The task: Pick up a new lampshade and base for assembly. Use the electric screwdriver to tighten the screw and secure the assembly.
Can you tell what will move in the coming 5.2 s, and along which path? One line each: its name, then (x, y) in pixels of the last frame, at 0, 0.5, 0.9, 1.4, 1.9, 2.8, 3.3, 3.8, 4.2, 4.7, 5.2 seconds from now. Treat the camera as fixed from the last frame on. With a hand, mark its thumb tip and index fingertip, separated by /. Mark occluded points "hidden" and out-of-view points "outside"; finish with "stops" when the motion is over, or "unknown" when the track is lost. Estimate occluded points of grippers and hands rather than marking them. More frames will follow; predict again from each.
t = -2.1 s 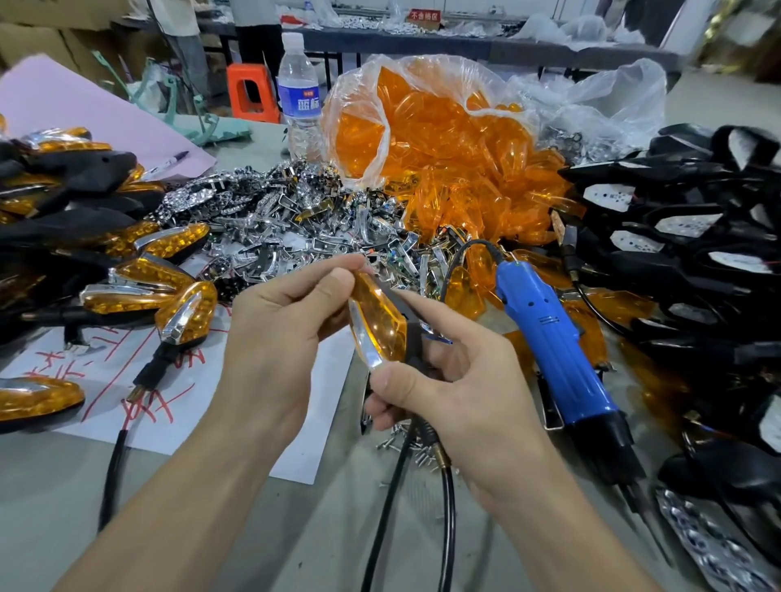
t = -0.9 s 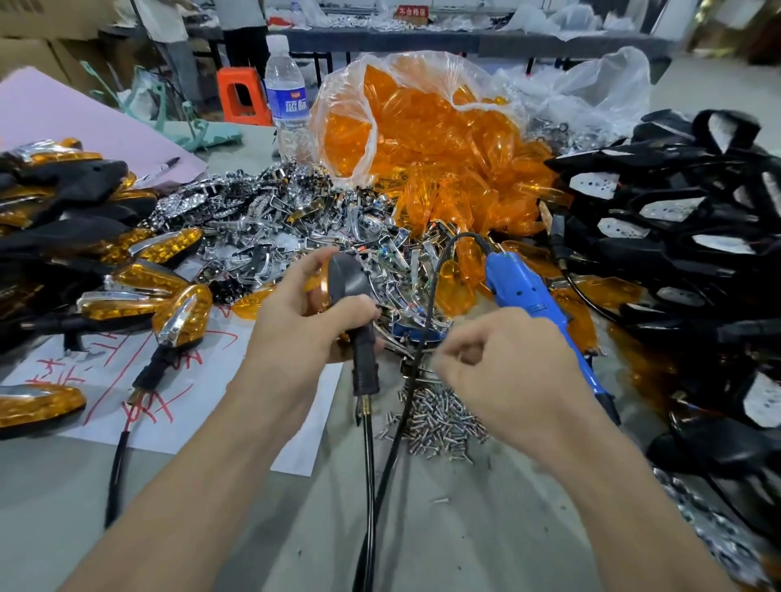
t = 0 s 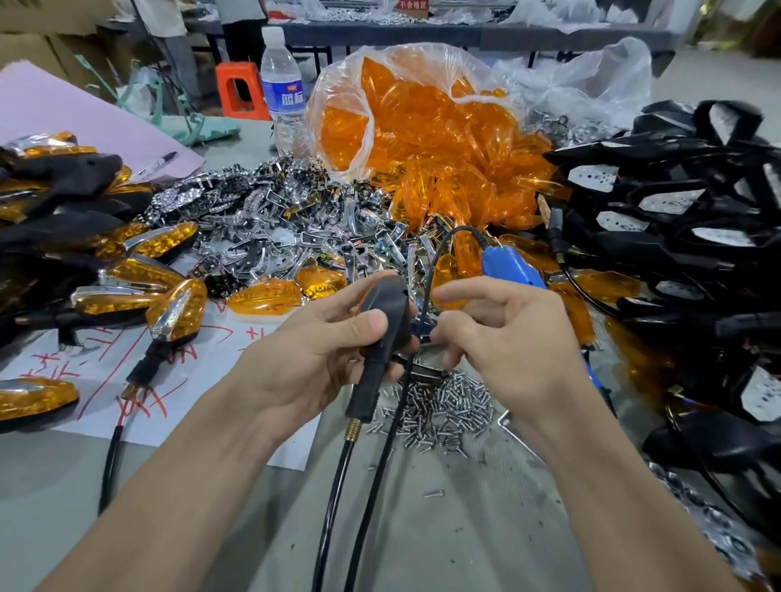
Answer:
amber and black turn signal with cable: (384, 315) (407, 330) (409, 333) (397, 329) (335, 288) (367, 319) (359, 319) stops
blue electric screwdriver: (517, 273) (517, 273) (517, 273) (517, 273) (531, 317) (582, 290) (572, 287) (580, 284) stops
small silver screw: hidden (434, 310) (432, 309) (416, 301) (407, 302) (393, 304) (386, 303) (385, 301) (385, 300) (383, 298) (383, 306)
left hand: (402, 334)/(404, 278) (418, 342)/(426, 295) (411, 334)/(432, 296) (393, 318)/(424, 298) (319, 275)/(361, 278) (361, 315)/(380, 317) (354, 311)/(374, 324) stops
right hand: (445, 321)/(434, 307) (438, 299)/(444, 301) (435, 300)/(440, 306) (423, 302)/(408, 295) (513, 346)/(551, 323) (536, 289)/(566, 260) (526, 294)/(554, 242) (538, 293)/(564, 237) (537, 294)/(562, 238) stops

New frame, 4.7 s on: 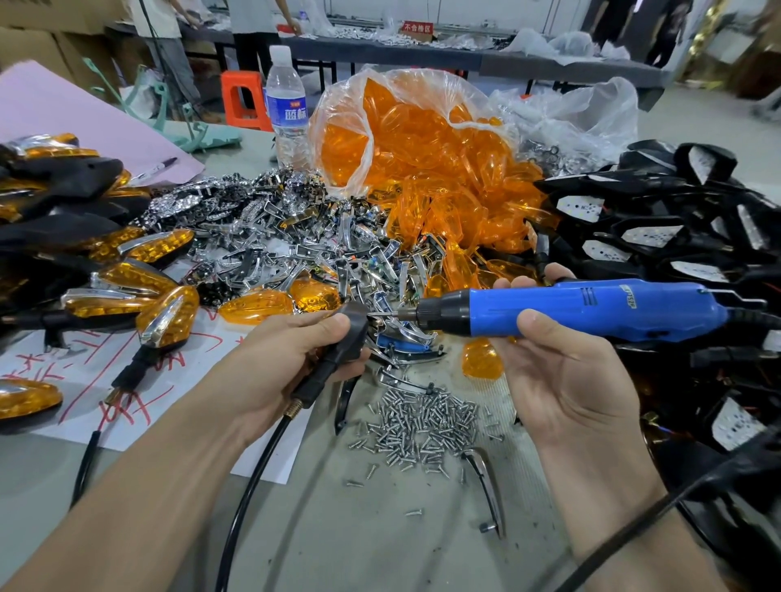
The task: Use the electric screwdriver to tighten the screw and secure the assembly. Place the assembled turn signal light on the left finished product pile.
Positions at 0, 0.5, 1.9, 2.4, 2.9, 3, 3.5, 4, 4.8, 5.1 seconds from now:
amber and black turn signal with cable: (349, 332) (348, 332) (340, 334) (329, 330) (292, 269) (284, 260) (216, 306) (188, 297) (197, 301) (197, 301)
blue electric screwdriver: (558, 310) (558, 311) (543, 319) (525, 305) (508, 292) (522, 293) (553, 382) (547, 421) (554, 395) (554, 395)
left hand: (344, 326)/(362, 335) (344, 331)/(361, 337) (341, 315)/(359, 339) (327, 305)/(344, 331) (292, 267)/(306, 265) (296, 267)/(292, 243) (221, 332)/(202, 270) (192, 358)/(208, 299) (310, 304)/(321, 275) (309, 303)/(323, 281)
right hand: (517, 316)/(547, 264) (515, 321)/(544, 265) (485, 358)/(519, 293) unknown

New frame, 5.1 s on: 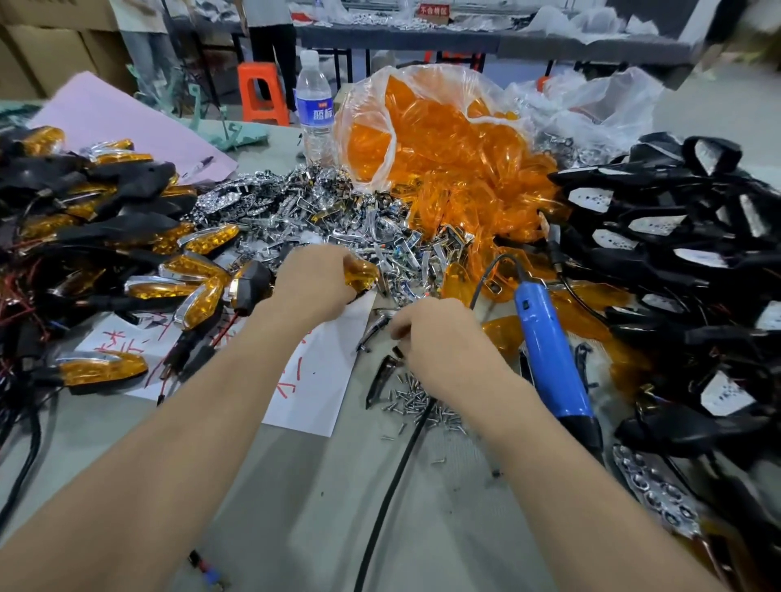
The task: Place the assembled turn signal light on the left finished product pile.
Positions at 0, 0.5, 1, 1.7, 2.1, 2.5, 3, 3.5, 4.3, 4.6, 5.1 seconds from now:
amber lampshade lens: (359, 273) (375, 288) (410, 295) (418, 306) (413, 329) (412, 330) (385, 305) (388, 306) (403, 306) (405, 306) (394, 302)
chrome trim strip: (376, 327) (440, 279) (426, 314) (422, 310) (452, 300) (432, 299) (428, 305) (448, 300) (421, 300) (425, 302) (411, 306)
left hand: (344, 287)/(355, 267) (376, 309)/(377, 271) (408, 310)/(415, 295) (428, 321)/(427, 303) (411, 325)/(418, 290) (408, 349)/(407, 281) (391, 347)/(394, 275) (390, 313)/(396, 292) (404, 311)/(419, 302) (408, 311)/(421, 299) (403, 299)/(405, 301)
right hand: (421, 339)/(395, 340) (441, 301)/(440, 271) (431, 317)/(420, 306) (414, 335)/(420, 311) (444, 315)/(450, 292) (444, 304)/(446, 298) (439, 303)/(424, 304) (443, 306)/(442, 302) (427, 304)/(422, 321) (429, 306)/(424, 324) (411, 308)/(407, 325)

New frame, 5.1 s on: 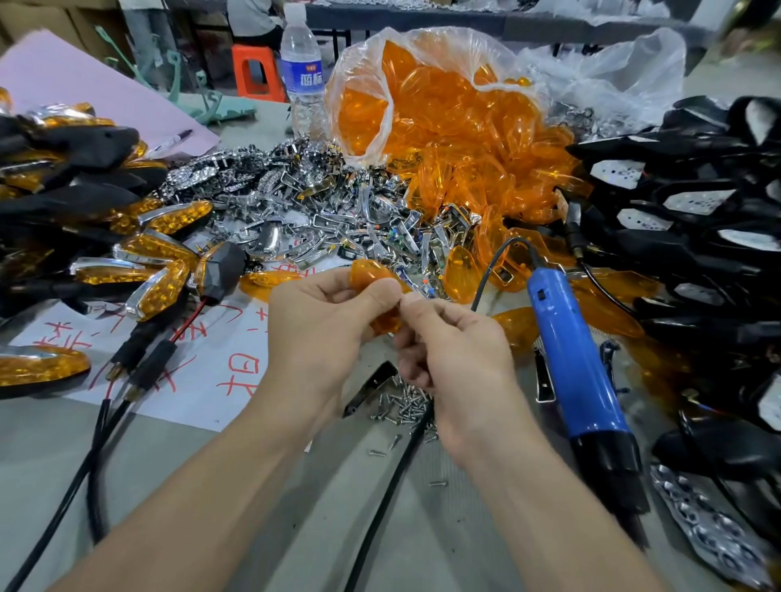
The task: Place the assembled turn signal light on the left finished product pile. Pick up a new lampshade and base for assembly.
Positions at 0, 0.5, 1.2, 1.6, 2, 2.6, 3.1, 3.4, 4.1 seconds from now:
amber lampshade lens: (377, 290) (371, 284) (390, 322) (400, 343) stops
chrome trim strip: (404, 297) (387, 288) hidden hidden hidden hidden hidden hidden hidden
black lamp base with LED board and cable: hidden hidden hidden (635, 309) (578, 277) (405, 287) (409, 298) (414, 314) (360, 289)
left hand: (395, 289)/(397, 290) (370, 274)/(376, 269) (395, 353)/(401, 316) (420, 320)/(403, 258) (467, 335)/(459, 259) (392, 295)/(422, 275) (408, 317)/(423, 258) (410, 298)/(425, 263) (362, 293)/(384, 275)
right hand: (404, 299)/(399, 320) (402, 296)/(383, 298) (481, 289)/(453, 274) (660, 337)/(621, 308) (562, 290)/(542, 237) (436, 273)/(432, 251) (413, 302)/(400, 267) (409, 324)/(399, 300) (382, 255)/(408, 309)

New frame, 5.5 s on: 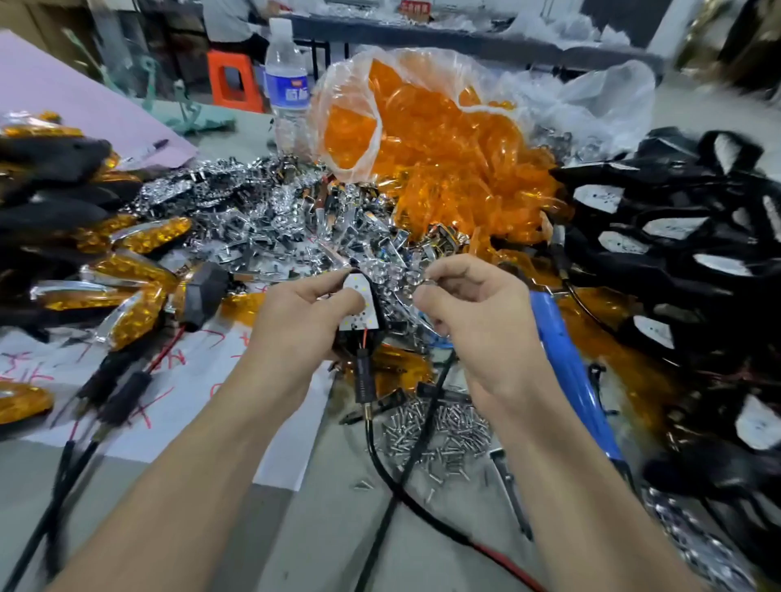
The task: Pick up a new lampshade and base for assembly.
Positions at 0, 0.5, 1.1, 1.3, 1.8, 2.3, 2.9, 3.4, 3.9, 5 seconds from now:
black lamp base with LED board and cable: (356, 308) (407, 335) (399, 325) (394, 342) (386, 342) (389, 344) (408, 338) (408, 336) (412, 321) (389, 340)
chrome perforated reflector: (398, 281) (415, 294) (447, 281) (411, 305) (399, 325) (402, 326) (410, 316) (413, 312) (452, 292) (408, 316)
left hand: (360, 299)/(370, 277) (410, 302)/(422, 313) (398, 306)/(414, 292) (391, 294)/(401, 288) (385, 303)/(397, 300) (404, 274)/(414, 293) (396, 311)/(406, 282) (397, 318)/(407, 285) (396, 309)/(408, 282) (382, 305)/(395, 294)
right hand: (411, 298)/(417, 282) (439, 304)/(433, 313) (449, 298)/(448, 299) (422, 310)/(420, 310) (407, 330)/(414, 345) (402, 328)/(426, 356) (435, 307)/(438, 282) (398, 342)/(428, 329) (418, 332)/(451, 282) (395, 349)/(427, 285)

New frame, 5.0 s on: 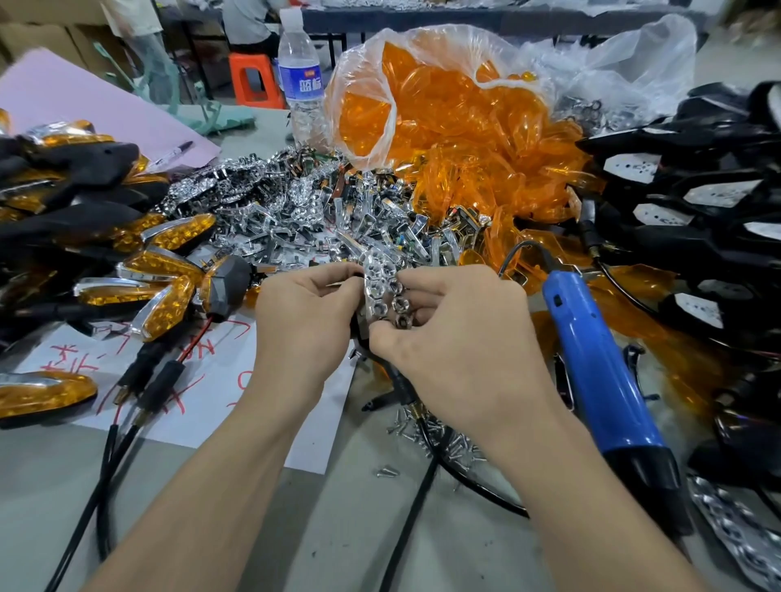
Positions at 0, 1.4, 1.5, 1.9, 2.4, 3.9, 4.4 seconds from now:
black lamp base with LED board and cable: (371, 315) (396, 321) (395, 317) (391, 312) (394, 301) (376, 311) (384, 313)
chrome perforated reflector: (383, 288) (396, 303) (393, 294) (389, 286) (402, 269) (408, 289) (415, 294)
left hand: (365, 282)/(377, 269) (383, 286)/(399, 268) (396, 308)/(408, 290) (404, 323)/(417, 285) (418, 330)/(394, 259) (374, 280)/(389, 295) (374, 272)/(395, 293)
right hand: (372, 322)/(400, 255) (387, 304)/(390, 287) (392, 300)/(400, 286) (410, 295)/(406, 266) (397, 290)/(411, 262) (417, 291)/(419, 283) (425, 294)/(427, 285)

